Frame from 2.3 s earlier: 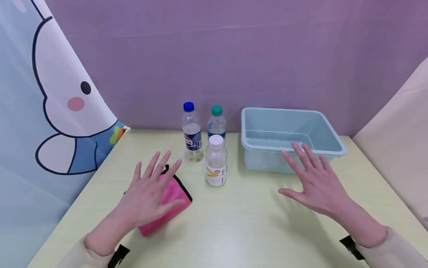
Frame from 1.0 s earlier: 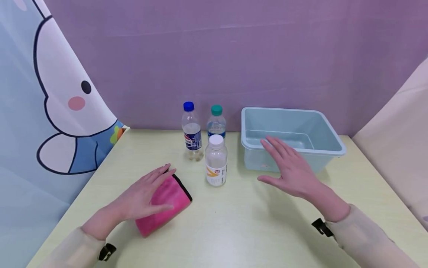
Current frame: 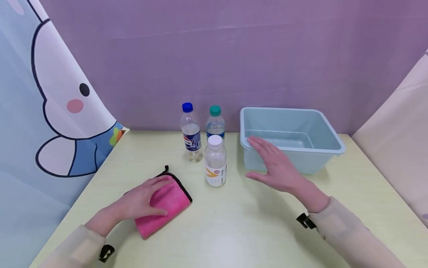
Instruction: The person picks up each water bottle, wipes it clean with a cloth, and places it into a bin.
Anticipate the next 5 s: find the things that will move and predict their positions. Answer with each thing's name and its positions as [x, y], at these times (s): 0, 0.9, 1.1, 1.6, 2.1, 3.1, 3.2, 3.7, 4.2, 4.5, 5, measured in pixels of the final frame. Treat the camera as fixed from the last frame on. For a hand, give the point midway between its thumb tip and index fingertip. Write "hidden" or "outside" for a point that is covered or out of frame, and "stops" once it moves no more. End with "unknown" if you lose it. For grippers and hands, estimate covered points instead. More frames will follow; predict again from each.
pink cloth with black trim: [161, 204] [161, 203] [162, 204] [161, 207] [160, 208] [157, 207] [157, 205] [164, 197] [179, 189] [189, 187] [205, 184]
clear bottle with white cap: [215, 162] [215, 162] [215, 162] [215, 162] [215, 162] [215, 161] [215, 161] [217, 161] [231, 167] [241, 173] [249, 178]
left hand: [169, 198] [172, 199] [172, 201] [170, 202] [170, 202] [163, 195] [163, 193] [167, 186] [181, 176] [189, 174] [206, 171]
right hand: [246, 157] [234, 152] [232, 153] [225, 152] [219, 153] [213, 151] [212, 151] [215, 152] [229, 160] [239, 166] [248, 172]

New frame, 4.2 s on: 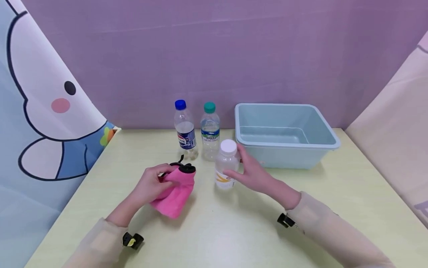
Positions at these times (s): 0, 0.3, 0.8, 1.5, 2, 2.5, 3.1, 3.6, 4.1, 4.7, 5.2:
pink cloth with black trim: [174, 191] [184, 188] [200, 184] [218, 181] [227, 181] [221, 198] [223, 191] [226, 181] [223, 192] [222, 194] [227, 181]
clear bottle with white cap: [227, 165] [237, 171] [246, 176] stops
left hand: [176, 177] [184, 174] [201, 171] [218, 165] [226, 165] [222, 183] [223, 177] [225, 166] [222, 178] [222, 179] [225, 164]
right hand: [225, 158] [236, 164] [245, 170] [246, 171] stops

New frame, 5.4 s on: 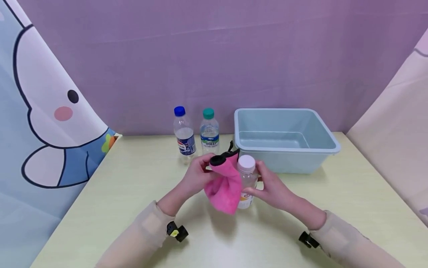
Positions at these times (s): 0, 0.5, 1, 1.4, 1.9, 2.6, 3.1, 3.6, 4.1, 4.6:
pink cloth with black trim: [225, 183] [211, 186] [205, 189] [204, 189] [205, 189] [211, 189] [219, 196] [226, 183] [223, 192] [218, 207]
left hand: [222, 168] [207, 172] [201, 176] [200, 176] [201, 176] [207, 175] [217, 180] [222, 168] [220, 177] [219, 193]
right hand: [245, 178] [244, 178] [244, 173] [245, 169] [246, 173] stops

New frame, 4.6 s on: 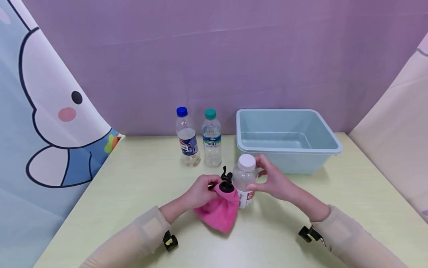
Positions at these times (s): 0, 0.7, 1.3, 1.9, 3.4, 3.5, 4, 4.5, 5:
pink cloth with black trim: [220, 207] [226, 185] [224, 194] [220, 207] [217, 186] [217, 186] [209, 188] stops
left hand: [221, 193] [223, 170] [222, 180] [220, 193] [213, 173] [212, 174] [204, 174] stops

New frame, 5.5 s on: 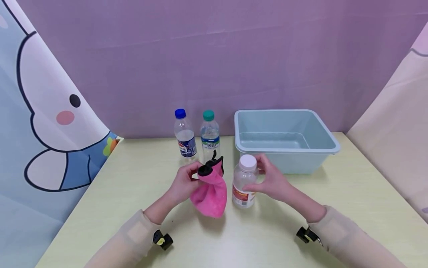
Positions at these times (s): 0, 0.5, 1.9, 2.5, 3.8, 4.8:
pink cloth with black trim: [211, 191] [212, 190] [220, 206] [225, 194] [221, 204] [229, 185]
left hand: [205, 177] [207, 177] [220, 192] [223, 179] [222, 189] [224, 170]

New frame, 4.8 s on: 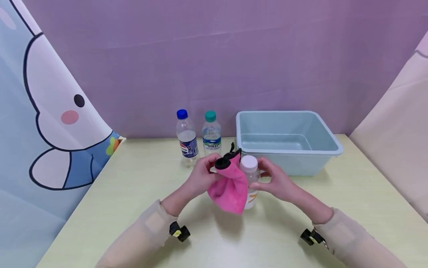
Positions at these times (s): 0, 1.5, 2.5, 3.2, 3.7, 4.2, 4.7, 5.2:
pink cloth with black trim: [229, 185] [207, 191] [212, 191] [214, 190] [224, 187] [226, 196] [223, 206] [228, 190]
left hand: [225, 170] [202, 180] [207, 178] [209, 177] [220, 173] [223, 183] [223, 190] [223, 175]

